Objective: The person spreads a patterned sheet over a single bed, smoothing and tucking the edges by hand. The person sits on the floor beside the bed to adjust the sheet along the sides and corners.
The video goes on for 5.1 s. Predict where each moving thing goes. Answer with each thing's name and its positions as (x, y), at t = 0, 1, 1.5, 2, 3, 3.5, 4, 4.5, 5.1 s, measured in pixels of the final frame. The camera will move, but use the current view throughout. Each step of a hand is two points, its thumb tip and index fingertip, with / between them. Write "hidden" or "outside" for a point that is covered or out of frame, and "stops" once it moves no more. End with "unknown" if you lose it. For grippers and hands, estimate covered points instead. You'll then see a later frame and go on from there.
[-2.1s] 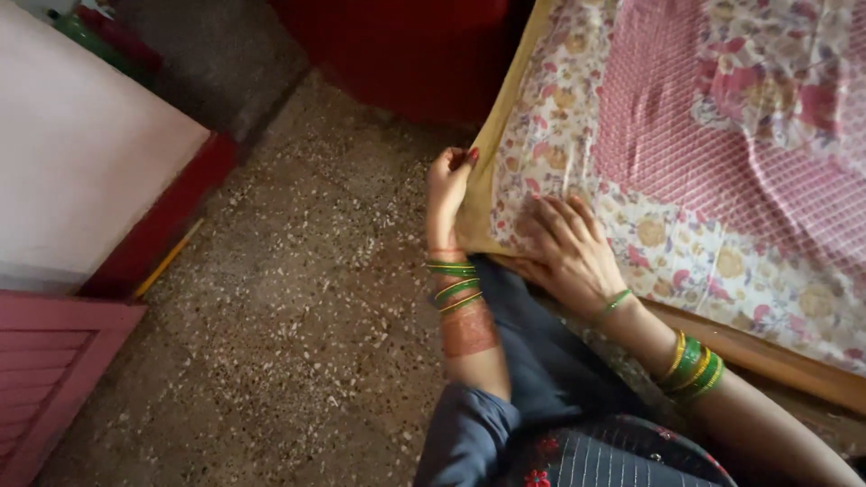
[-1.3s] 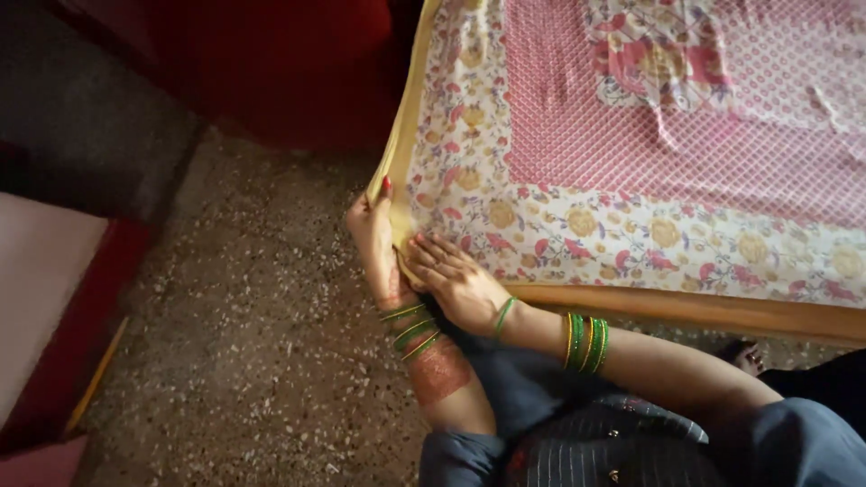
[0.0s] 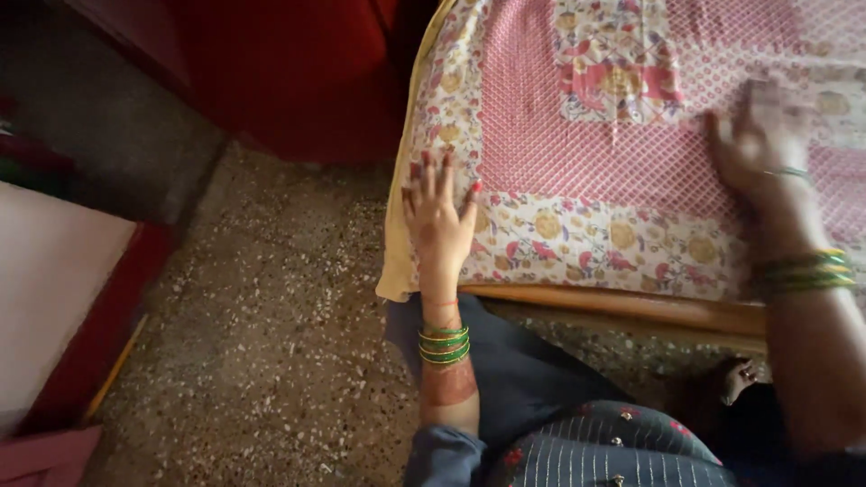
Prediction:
pink floral patchwork bedsheet: (636, 142) (535, 149) (535, 157) (537, 165) (548, 167) (559, 154) (568, 141) (546, 146) (525, 130)
left hand: (473, 184)/(443, 152) (399, 208)/(376, 189) (392, 250)/(385, 232) (361, 268)/(362, 247) (455, 284)/(451, 252) (426, 238)/(426, 232) (392, 214)/(399, 208) (372, 225)/(384, 221) (365, 227)/(373, 218)
right hand: (712, 108)/(760, 75) (466, 205)/(471, 154) (435, 228)/(422, 183) (447, 257)/(441, 193) (472, 255)/(479, 209) (469, 259)/(481, 218) (469, 265)/(460, 215) (469, 276)/(460, 220) (394, 220)/(380, 205)

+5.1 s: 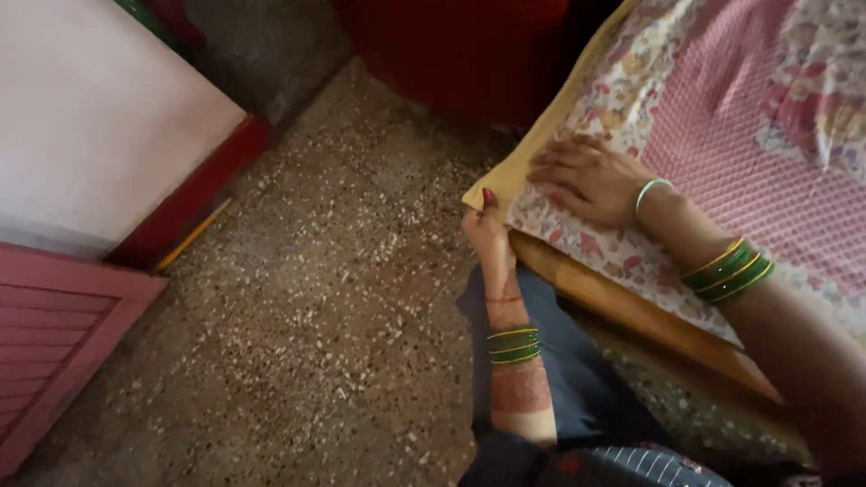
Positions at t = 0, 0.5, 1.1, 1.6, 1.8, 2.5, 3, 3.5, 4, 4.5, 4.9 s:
pink floral patchwork bedsheet: (731, 156) (742, 146) (738, 157) (724, 174) (726, 175) (759, 191) (776, 201) (767, 205) (756, 196) (745, 191) (739, 199)
left hand: (488, 190)/(496, 185) (493, 189)/(488, 189) (512, 192)/(490, 187) (588, 204)/(538, 172) (593, 210)/(554, 171) (570, 186)/(554, 185) (555, 190)/(528, 177) (553, 195)/(530, 196) (562, 151)/(552, 142) (590, 155)/(555, 170) (585, 159)/(569, 157)
right hand: (548, 194)/(531, 173) (549, 183)/(542, 173) (555, 174)/(547, 164) (562, 173)/(550, 157) (569, 171)/(558, 158) (585, 167)/(570, 116) (775, 236)/(821, 198) (791, 231)/(846, 196) stops

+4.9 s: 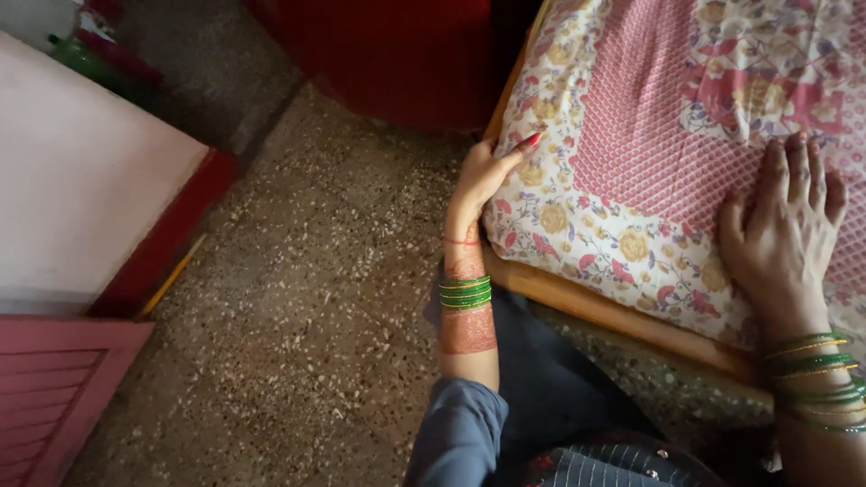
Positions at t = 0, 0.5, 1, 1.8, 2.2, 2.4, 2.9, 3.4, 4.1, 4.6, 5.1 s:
pink floral patchwork bedsheet: (690, 162) (718, 181) (731, 197) (716, 208) (752, 215) (756, 216) (770, 219) (776, 230) (834, 230) (836, 202) (863, 195)
left hand: (533, 146)/(521, 145) (535, 153)/(497, 143) (486, 250)/(471, 231) (467, 229)/(481, 220) (514, 216)/(494, 215) (505, 220)/(469, 215) (509, 228)/(461, 213) (509, 217)/(437, 199) (669, 203)/(666, 160) (749, 255)/(744, 192) (613, 97)/(575, 58)
right hand: (734, 193)/(784, 146) (738, 202)/(788, 158) (623, 274)/(622, 247) (527, 325)/(536, 283) (518, 309)/(535, 270) (519, 313)/(534, 269) (534, 320)/(544, 280) (528, 322)/(538, 278) (681, 228)/(700, 183) outside outside

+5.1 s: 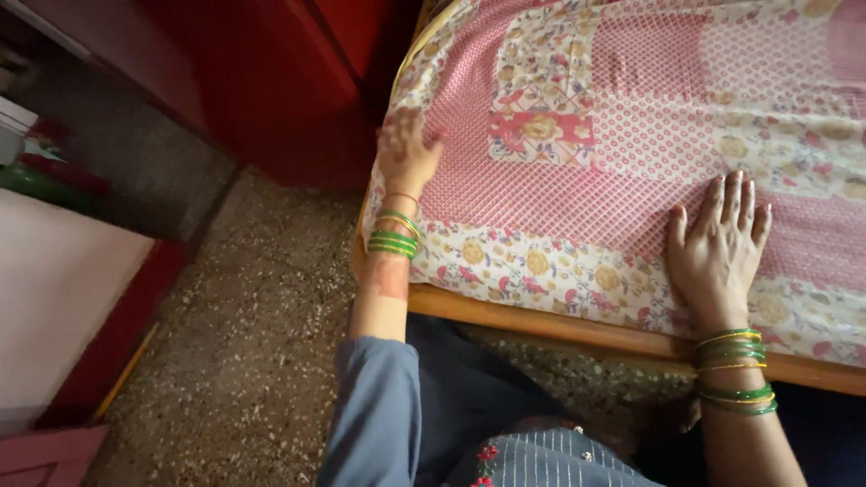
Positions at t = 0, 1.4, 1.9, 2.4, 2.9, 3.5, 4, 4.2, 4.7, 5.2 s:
pink floral patchwork bedsheet: (629, 162) (724, 178) (743, 155) (728, 181) (696, 186) (695, 188) (727, 93) stops
left hand: (451, 132)/(416, 108) (444, 128)/(415, 105) (444, 126)/(413, 103) (454, 156)/(444, 131) (512, 204)/(489, 168) (512, 210)/(489, 170) (522, 231)/(509, 177) (532, 248)/(543, 189) (525, 249)/(544, 200) (523, 230)/(539, 178)
right hand: (678, 208)/(724, 178) outside (580, 129)/(601, 101) (479, 235)/(470, 213) (682, 222)/(721, 184) (824, 257)/outside (570, 230)/(589, 176) (561, 238)/(566, 177) (554, 228)/(551, 160) (560, 191)/(575, 132)

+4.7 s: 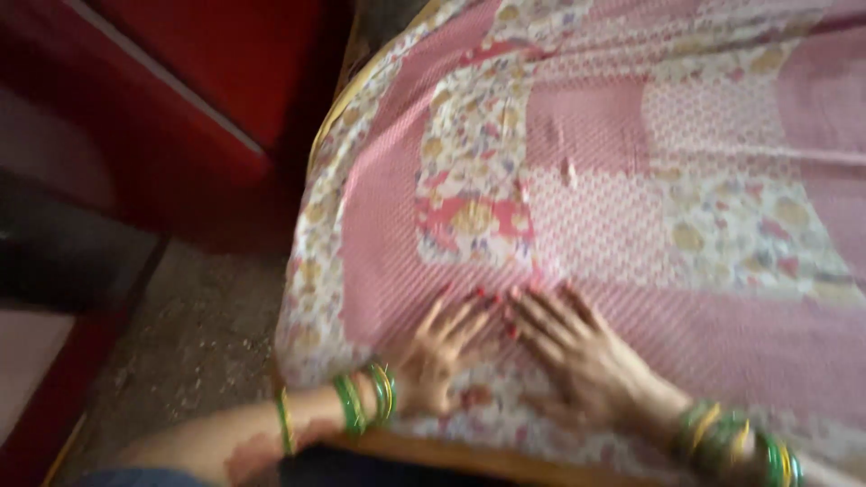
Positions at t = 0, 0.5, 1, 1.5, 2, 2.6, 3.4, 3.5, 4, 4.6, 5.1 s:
left hand: (488, 399)/(507, 333) (483, 382)/(499, 312) (554, 398)/(545, 338) (416, 278)/(439, 245) (280, 242)/(324, 210) (249, 173)/(311, 142) (496, 29)/(517, 29) (527, 52)/(545, 48) (580, 91)/(600, 77) (468, 58)/(478, 45) (502, 39)/(493, 32)
right hand: (519, 392)/(510, 304) (523, 341)/(536, 268) (561, 371)/(562, 301) (428, 263)/(436, 230) (273, 238)/(306, 204) (241, 177)/(279, 131) (516, 56)/(520, 45) (546, 76)/(548, 64) (601, 95)/(606, 73) (473, 32)/(466, 28) (548, 17)/outside

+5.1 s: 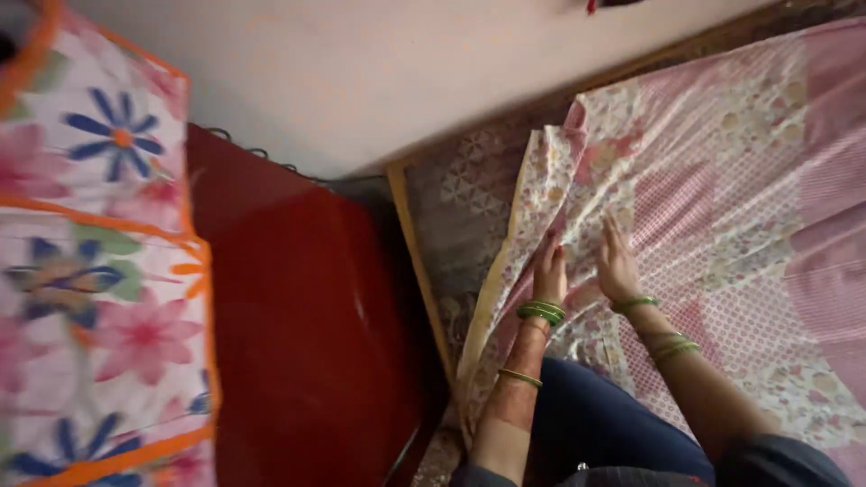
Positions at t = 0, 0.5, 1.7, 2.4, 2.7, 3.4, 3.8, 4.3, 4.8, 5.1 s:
pink floral patchwork bedsheet: (704, 243) (730, 243) (719, 256) (651, 252) (627, 246) (612, 232) (616, 237) (674, 246) (681, 254) (675, 250)
left hand: (561, 250)/(552, 232) (530, 258)/(507, 231) (531, 269)/(497, 242) (478, 301)/(440, 283) (478, 298)/(448, 291) (473, 294)/(465, 292) (487, 289)/(449, 286) (510, 275)/(494, 267) (494, 274)/(485, 262) (502, 276)/(492, 271)
right hand: (600, 241)/(609, 217) (616, 228)/(628, 202) (702, 227)/(740, 196) (564, 172)/(555, 139) (552, 123)/(553, 111) unknown

